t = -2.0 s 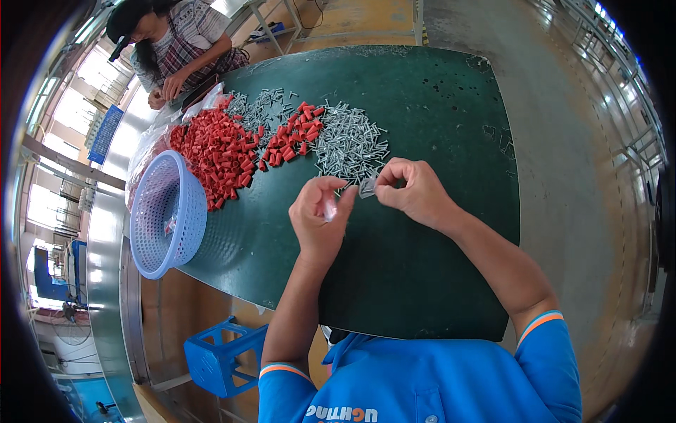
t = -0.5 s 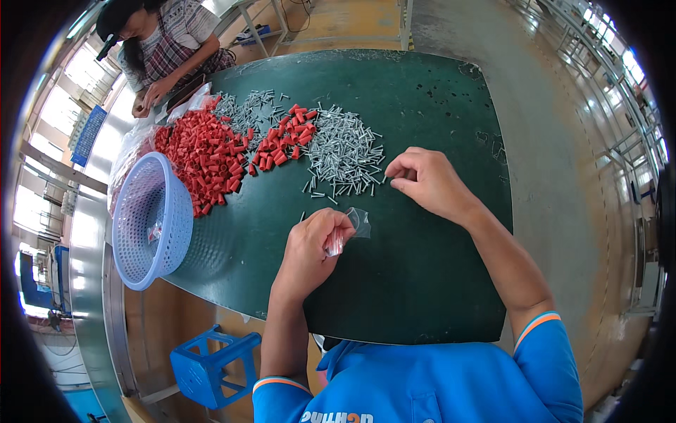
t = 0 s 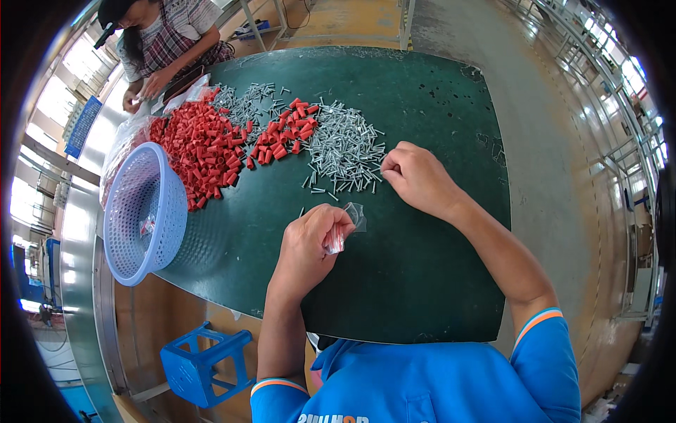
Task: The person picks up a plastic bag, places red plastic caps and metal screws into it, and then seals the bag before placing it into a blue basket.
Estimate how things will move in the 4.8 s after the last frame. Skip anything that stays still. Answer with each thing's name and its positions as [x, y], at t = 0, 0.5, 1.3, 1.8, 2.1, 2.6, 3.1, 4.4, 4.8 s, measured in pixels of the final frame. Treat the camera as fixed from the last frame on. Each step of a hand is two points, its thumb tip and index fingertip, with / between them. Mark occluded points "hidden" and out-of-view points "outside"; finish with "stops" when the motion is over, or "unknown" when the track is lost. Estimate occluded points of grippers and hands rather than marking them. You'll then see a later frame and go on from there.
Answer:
small clear zip bag: [355, 217] [353, 213] [356, 211] [359, 211] [354, 208] [352, 209] [357, 211] [344, 208] [351, 208]
stack of clear zip bags: [334, 241] [333, 238] [328, 233] [334, 233] [333, 235] [331, 235] [330, 233] [324, 230] [341, 239]
left hand: [343, 232]/[341, 224] [342, 229]/[340, 222] [344, 221]/[339, 218] [348, 224]/[343, 216] [349, 220]/[345, 216] [340, 218]/[339, 215] [346, 218]/[344, 213] [334, 218]/[333, 207] [345, 227]/[343, 219]
right hand: [387, 173]/[391, 174] [392, 177]/[394, 174] [379, 187]/[379, 183] [354, 193]/[351, 189] [359, 204]/[349, 190] [378, 188]/[378, 185] [361, 199]/[357, 191] [349, 196]/[343, 193] [317, 138]/[304, 128]

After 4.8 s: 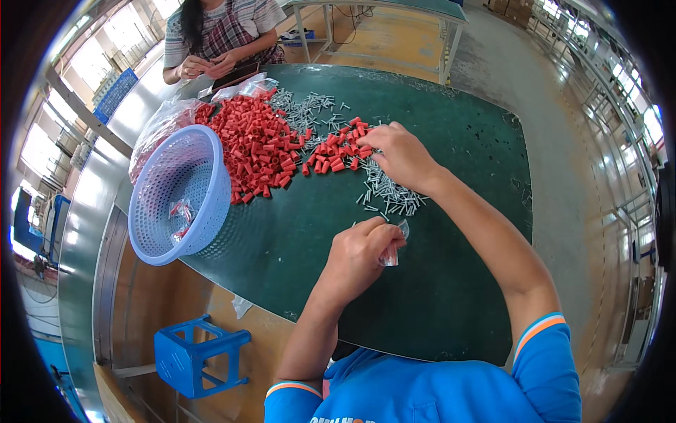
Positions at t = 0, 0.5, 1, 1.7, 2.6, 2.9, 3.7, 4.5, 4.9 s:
small clear zip bag: [402, 229] [393, 233] [390, 231] [399, 230] [405, 243] [404, 230] [425, 227] [417, 221] [401, 202]
stack of clear zip bags: [389, 256] [378, 259] [370, 252] [377, 249] [380, 255] [378, 252] [381, 228] [385, 226] [378, 222]
pair of red plastic caps: hidden hidden [384, 173] [425, 206] [406, 234] [402, 232] [424, 229] [412, 218] [401, 204]
left hand: [393, 246]/[395, 238] [388, 248]/[389, 240] [383, 239]/[382, 233] [388, 240]/[390, 231] [397, 242]/[398, 233] [394, 240]/[396, 232] [406, 219]/[404, 217] [414, 220]/[409, 211] [403, 207]/[399, 205]
right hand: [374, 159]/[363, 147] [361, 157]/[362, 158] [383, 181]/[379, 171] [414, 216]/[414, 204] [410, 233]/[404, 225] [421, 219]/[405, 209] [427, 205]/[419, 205] [418, 199]/[410, 203] [407, 221]/[402, 218]

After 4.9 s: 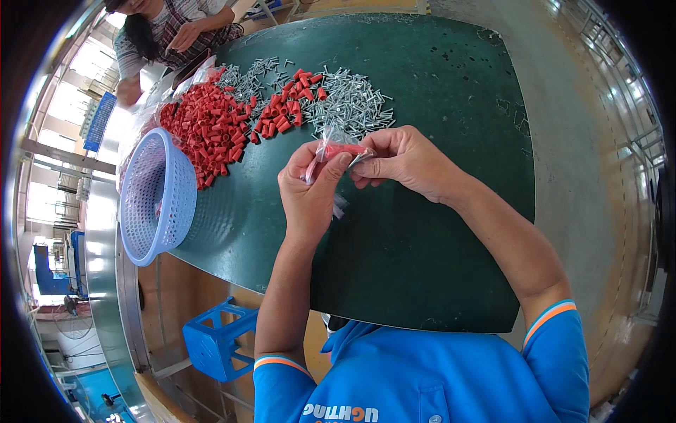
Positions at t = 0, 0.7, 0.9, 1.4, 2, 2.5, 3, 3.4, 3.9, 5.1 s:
small clear zip bag: [342, 149] [352, 150] [355, 152] [355, 157] [356, 167] [358, 158] [356, 167] [369, 162] [354, 162] hidden
stack of clear zip bags: [319, 178] [317, 176] [317, 177] [318, 177] [318, 180] [317, 179] [325, 178] [322, 180] [313, 180] [352, 179]
pair of red plastic caps: [343, 151] [354, 155] [357, 156] [357, 161] [359, 170] [359, 159] [365, 163] [371, 166] [356, 167] hidden
left hand: [344, 154]/[342, 152] [346, 157]/[339, 153] [343, 155]/[337, 155] [347, 159]/[346, 156] [350, 157]/[349, 163] [344, 159]/[343, 168] [350, 161]/[349, 164] [351, 163]/[349, 170] [328, 167]/[325, 172] [321, 132]/[367, 122]
right hand: [354, 169]/[349, 168] [359, 140]/[353, 144] [358, 141]/[352, 142] [358, 147]/[353, 146] [354, 151]/[351, 153] [359, 144]/[355, 146] [356, 157]/[356, 158] [364, 139]/[362, 153] [381, 128]/[377, 139] [357, 144]/[358, 151]

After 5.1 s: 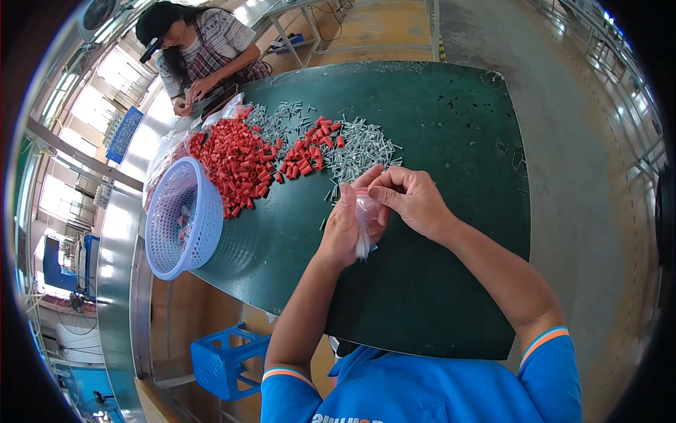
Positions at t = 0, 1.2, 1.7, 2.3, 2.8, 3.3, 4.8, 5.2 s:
stack of clear zip bags: [364, 220] [355, 229] [363, 235] [371, 233] [364, 224] [356, 231] [342, 223] [349, 232]
small clear zip bag: hidden hidden hidden hidden hidden [379, 178] [364, 205] [364, 210]
left hand: [339, 179]/[379, 170] [325, 186]/[358, 166] [362, 190]/[360, 165] [357, 187]/[371, 172] [341, 180]/[358, 160] [347, 185]/[356, 172] [360, 204]/[353, 215] [371, 215]/[354, 223]
right hand: [369, 190]/[370, 195] [362, 210]/[365, 212] [369, 208]/[368, 203] [370, 206]/[376, 196] [384, 181]/[384, 188] [393, 167]/[392, 170] [367, 198]/[366, 198] [369, 212]/[373, 211]

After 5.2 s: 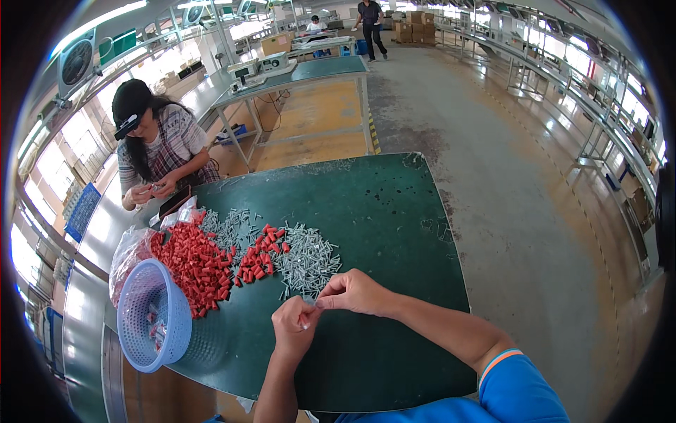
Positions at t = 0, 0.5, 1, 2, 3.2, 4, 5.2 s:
stack of clear zip bags: [304, 323] [298, 314] [305, 318] [315, 332] [310, 333] [319, 331] [297, 327]
small clear zip bag: [314, 304] [316, 298] [317, 304] [323, 306] [336, 315] [343, 316] [329, 312]
few metal screws: hidden hidden hidden hidden hidden [337, 282] [331, 317]
left hand: [321, 306]/[307, 315] [316, 300]/[312, 296] [314, 304]/[308, 306] [328, 318]/[322, 316] [325, 320]/[323, 320] [332, 320]/[328, 317] [316, 313]/[312, 314]
right hand: [318, 304]/[322, 303] [322, 294]/[324, 290] [324, 301]/[328, 299] [327, 304]/[331, 307] [345, 258]/[342, 254] [344, 282]/[339, 277] [344, 280]/[330, 280]

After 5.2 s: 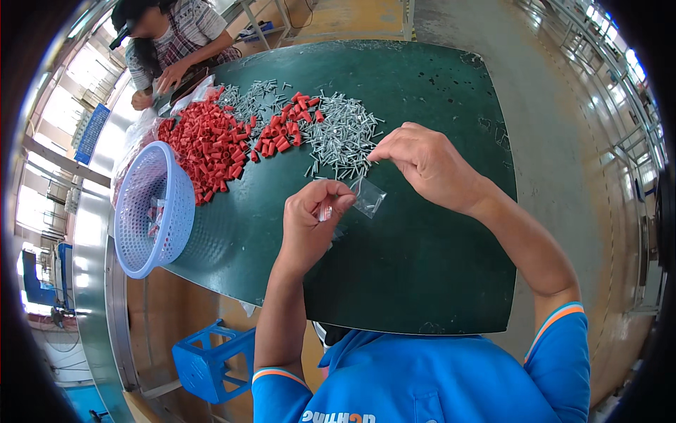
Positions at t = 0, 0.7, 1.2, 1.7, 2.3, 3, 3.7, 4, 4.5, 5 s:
stack of clear zip bags: [324, 214] [363, 225] [344, 216] [345, 217] [339, 217] [336, 219] [298, 211] [271, 200] [260, 192] [371, 216]
small clear zip bag: [367, 198] [375, 206] [362, 198] [369, 206] [364, 209] [359, 208] [337, 194] [315, 184] [302, 174] [403, 197]
red plastic cap: hidden hidden hidden [362, 188] [360, 203] [356, 207] [340, 194] [322, 185] [309, 174] [408, 203]
red plastic cap: hidden hidden hidden hidden [354, 185] [445, 282] hidden hidden hidden hidden
left hand: [350, 198]/[344, 197] [374, 214]/[366, 207] [357, 205]/[353, 200] [361, 206]/[357, 197] [356, 202]/[354, 195] [356, 202]/[351, 196] [319, 191]/[317, 192] [292, 181]/[292, 181] [278, 172]/[279, 170] [389, 194]/[386, 194]
right hand: [394, 158]/[376, 154] [303, 145]/[291, 130] [317, 132]/[314, 125] [370, 187]/[368, 184] [363, 186]/[338, 163] [364, 187]/[328, 170] [589, 189]/[572, 171] [569, 237]/[563, 226] [556, 279]/[558, 272] [548, 288]/[550, 283]

